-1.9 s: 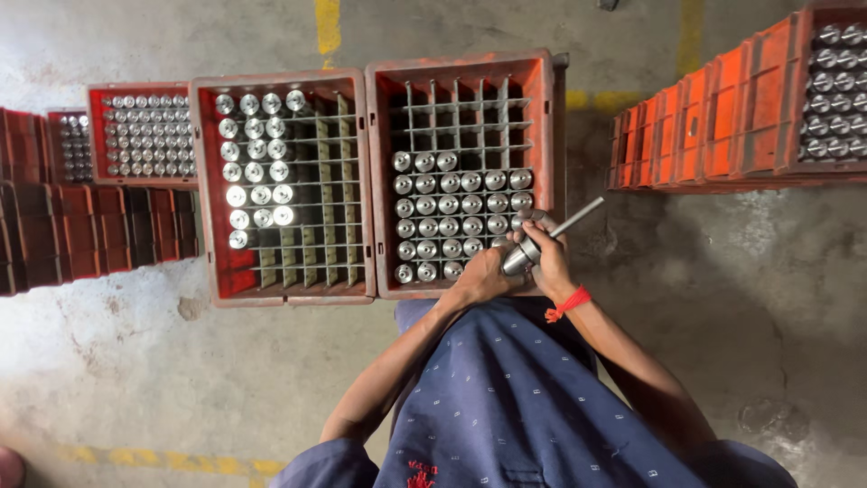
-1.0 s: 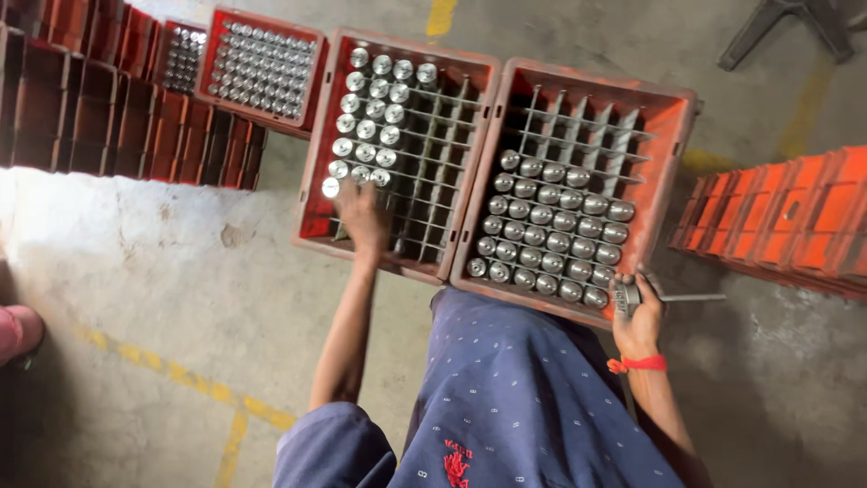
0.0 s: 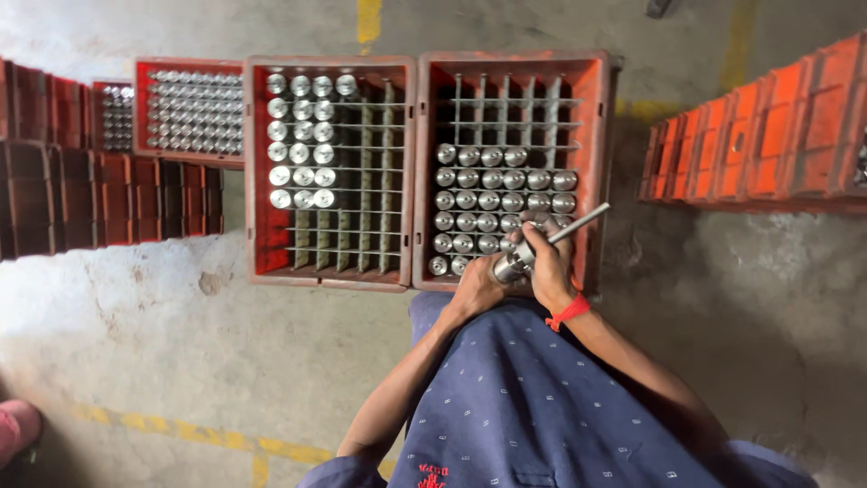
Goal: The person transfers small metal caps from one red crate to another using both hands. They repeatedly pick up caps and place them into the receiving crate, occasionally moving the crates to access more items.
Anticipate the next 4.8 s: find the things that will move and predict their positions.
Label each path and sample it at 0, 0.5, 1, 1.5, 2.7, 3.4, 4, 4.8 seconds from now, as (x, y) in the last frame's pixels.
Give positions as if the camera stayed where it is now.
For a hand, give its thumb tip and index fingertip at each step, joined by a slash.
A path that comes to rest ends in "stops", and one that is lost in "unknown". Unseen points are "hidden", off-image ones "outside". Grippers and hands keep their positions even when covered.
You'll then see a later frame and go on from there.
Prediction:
metal chuck tool with long shaft: (542, 244) (610, 229) (630, 252) (589, 247) (613, 234) (608, 263) (565, 259) (582, 232)
shiny metal cap: (509, 268) (536, 236) (542, 157) stops
shiny metal cap: (324, 198) (324, 198) (324, 198) (330, 197) (529, 218) (568, 157) stops
shiny metal cap: (303, 199) (303, 199) (303, 199) (303, 199) (303, 199) (308, 198) (319, 222) (511, 253)
left hand: (521, 283)/(512, 264) (543, 257)/(532, 228) (487, 192)/(489, 178) (350, 202)/(327, 184) (536, 239)/(520, 206) (338, 209)/(325, 188) (364, 215)/(350, 209) (527, 273)/(508, 239)
right hand: (527, 228)/(524, 220) (600, 208)/(599, 201) (622, 233)/(621, 222) (578, 229)/(576, 222) (603, 210)/(602, 201) (595, 244)/(595, 238) (548, 245)/(544, 238) (567, 217)/(566, 211)

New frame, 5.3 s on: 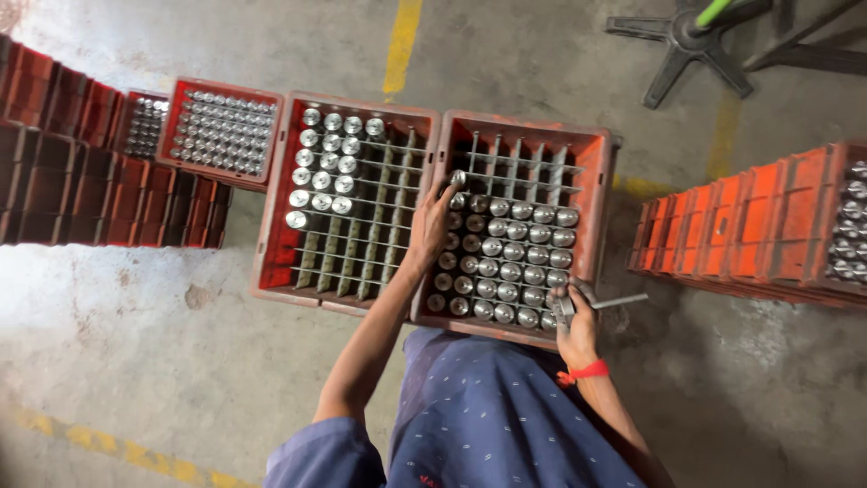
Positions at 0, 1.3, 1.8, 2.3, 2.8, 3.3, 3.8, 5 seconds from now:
metal chuck tool with long shaft: (583, 306) (531, 299) (551, 291) (587, 299) (578, 313) (540, 304) (538, 300) (572, 313)
shiny metal cap: (297, 218) (499, 313) (521, 307) (456, 161) stops
shiny metal cap: (341, 205) (341, 205) (341, 205) (341, 205) (346, 205) (422, 258) (515, 317) (465, 138)
left hand: (440, 215)/(458, 183) (506, 336)/(505, 311) (526, 332)/(518, 312) (451, 175)/(465, 144) (359, 209)/(339, 192) (447, 268)/(443, 263) (519, 339)/(510, 311) (339, 208)/(321, 188)
right hand: (571, 289)/(572, 283) (514, 280)/(512, 274) (534, 277)/(530, 268) (579, 282)/(580, 276) (568, 296)/(567, 289) (526, 287)/(523, 279) (521, 284)/(516, 278) (561, 296)/(559, 288)

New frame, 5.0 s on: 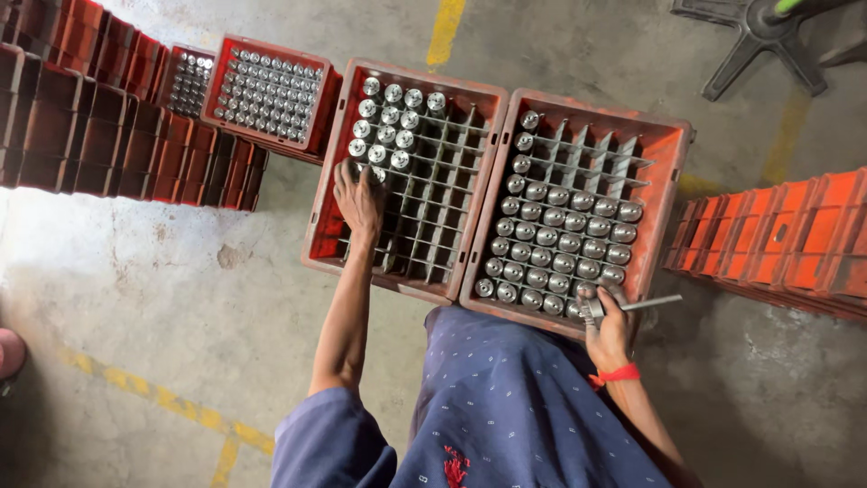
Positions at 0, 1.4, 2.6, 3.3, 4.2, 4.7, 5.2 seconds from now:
metal chuck tool with long shaft: (611, 309) (648, 286) (587, 306) (597, 285) (614, 318) (604, 321) (577, 290)
shiny metal cap: (377, 175) (530, 197) (540, 169) stops
shiny metal cap: (352, 168) (352, 168) (409, 212) (556, 299) (546, 148) stops
shiny metal cap: (400, 159) (400, 159) (400, 159) (400, 159) (400, 158) (394, 177) (546, 306)
left hand: (383, 182)/(367, 161) (525, 214)/(515, 177) (433, 214)/(426, 211) (559, 317)/(548, 293) (413, 159)/(396, 138) (413, 180)/(389, 163) (548, 325)/(539, 307)
right hand: (601, 291)/(600, 282) (640, 264)/(641, 256) (574, 290)/(572, 280) (586, 266)/(584, 260) (605, 301)/(605, 293) (591, 303)/(590, 295) (563, 273)/(560, 265)

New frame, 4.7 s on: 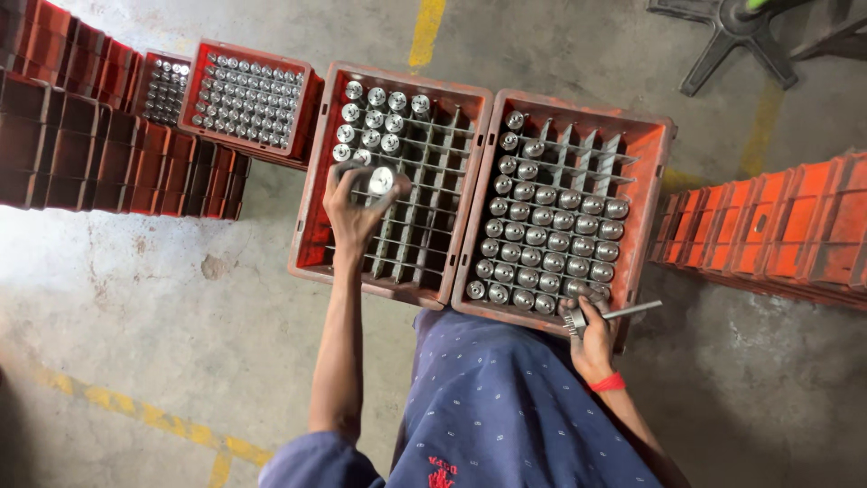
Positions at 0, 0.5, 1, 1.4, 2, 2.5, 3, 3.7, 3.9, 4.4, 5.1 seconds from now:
metal chuck tool with long shaft: (595, 317) (567, 288) (635, 283) (619, 306) (606, 311) (570, 282) (583, 284) (623, 304) (618, 311) (594, 313) (574, 292)
shiny metal cap: (381, 182) (537, 305) (533, 237) (534, 122) stops
shiny metal cap: (362, 157) (362, 157) (362, 157) (362, 157) (364, 163) (505, 280) (556, 303) (549, 174) stops
shiny metal cap: (341, 152) (341, 152) (341, 152) (341, 152) (341, 152) (341, 152) (341, 152) (341, 152) (341, 152) (357, 188) (549, 310)
left hand: (399, 184)/(375, 167) (540, 324)/(531, 306) (530, 252)/(523, 216) (504, 155)/(519, 125) (380, 166)/(360, 146) (517, 293)/(512, 278) (561, 328)/(553, 305) (451, 173)/(458, 156) (357, 158)/(332, 135) (384, 200)/(372, 186) (556, 333)/(552, 313)
right hand: (581, 300)/(580, 292) (553, 272)/(550, 264) (626, 262)/(628, 254) (612, 284)/(614, 278) (594, 294)/(593, 287) (554, 264)/(551, 256) (570, 268)/(569, 261) (611, 282)/(610, 274) (607, 292)/(609, 284) (581, 294)/(580, 286) (555, 276)/(552, 269)

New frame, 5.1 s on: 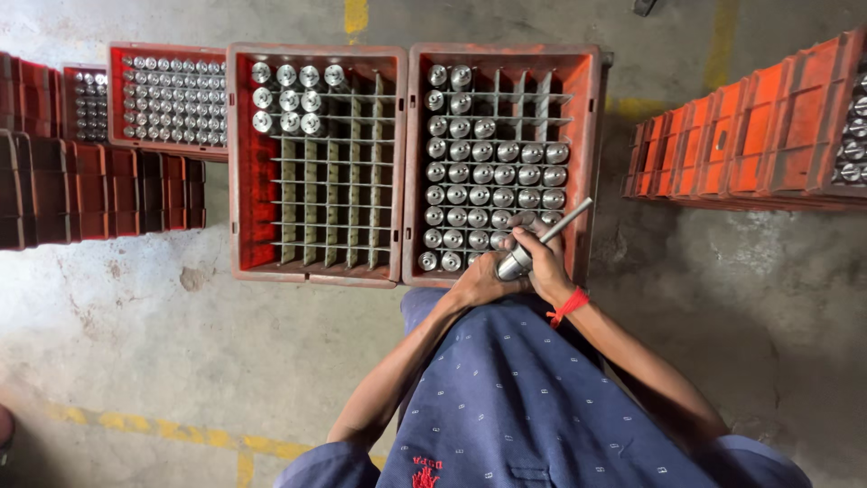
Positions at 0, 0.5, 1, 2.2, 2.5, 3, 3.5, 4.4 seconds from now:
metal chuck tool with long shaft: (536, 244) (624, 234) (594, 259) (523, 237) (536, 237) (619, 230) (590, 259) (530, 236)
shiny metal cap: (512, 267) (477, 112) (487, 104) stops
shiny metal cap: (310, 123) (310, 123) (313, 122) (494, 261) (512, 253) (480, 111) (487, 79) (487, 79)
shiny metal cap: (290, 122) (290, 122) (290, 122) (290, 122) (290, 122) (290, 122) (290, 122) (454, 240)
left hand: (525, 288)/(520, 268) (478, 132)/(473, 90) (346, 122)/(313, 104) (501, 273)/(495, 249) (507, 267)/(507, 237) (476, 131)/(464, 102) (367, 118)/(337, 92) (472, 246)/(467, 230)
right hand: (516, 231)/(512, 225) (615, 213)/(616, 204) (582, 239)/(581, 233) (508, 222)/(505, 214) (520, 219)/(519, 214) (610, 209)/(612, 201) (576, 238)/(575, 232) (513, 223)/(511, 216)

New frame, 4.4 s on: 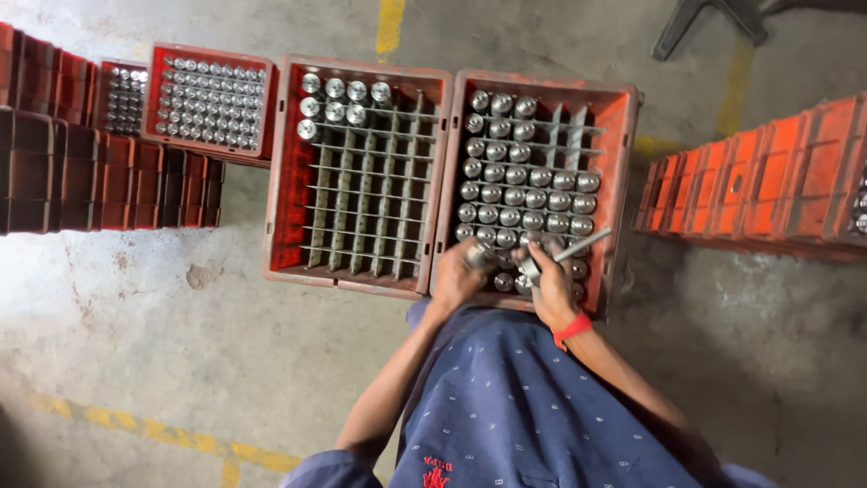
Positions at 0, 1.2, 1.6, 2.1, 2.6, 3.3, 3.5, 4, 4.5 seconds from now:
metal chuck tool with long shaft: (549, 260) (609, 280) (597, 286) (558, 272) (550, 278) (649, 278) (622, 281) (604, 297) (587, 296)
shiny metal cap: (478, 258) hidden (543, 155) stops
shiny metal cap: (308, 130) (308, 130) (311, 130) (406, 214) (526, 296) (551, 171) (557, 158) (566, 158) (566, 158)
shiny metal cap: (356, 114) (356, 114) (356, 114) (356, 114) (356, 114) (356, 114) (356, 114) (355, 115) (350, 158)
left hand: (492, 265)/(488, 249) (446, 150)/(445, 132) (320, 124)/(305, 109) (438, 212)/(430, 221) (535, 314)/(524, 294) (539, 192)/(542, 154) (534, 176)/(554, 154) (365, 118)/(343, 93) (377, 160)/(358, 147)
right hand: (533, 246)/(531, 239) (598, 258)/(598, 253) (585, 268)/(585, 261) (543, 259)/(540, 251) (531, 262)/(526, 256) (643, 258)/(645, 249) (613, 260)/(613, 252) (595, 277)/(595, 270) (575, 279)/(574, 270)

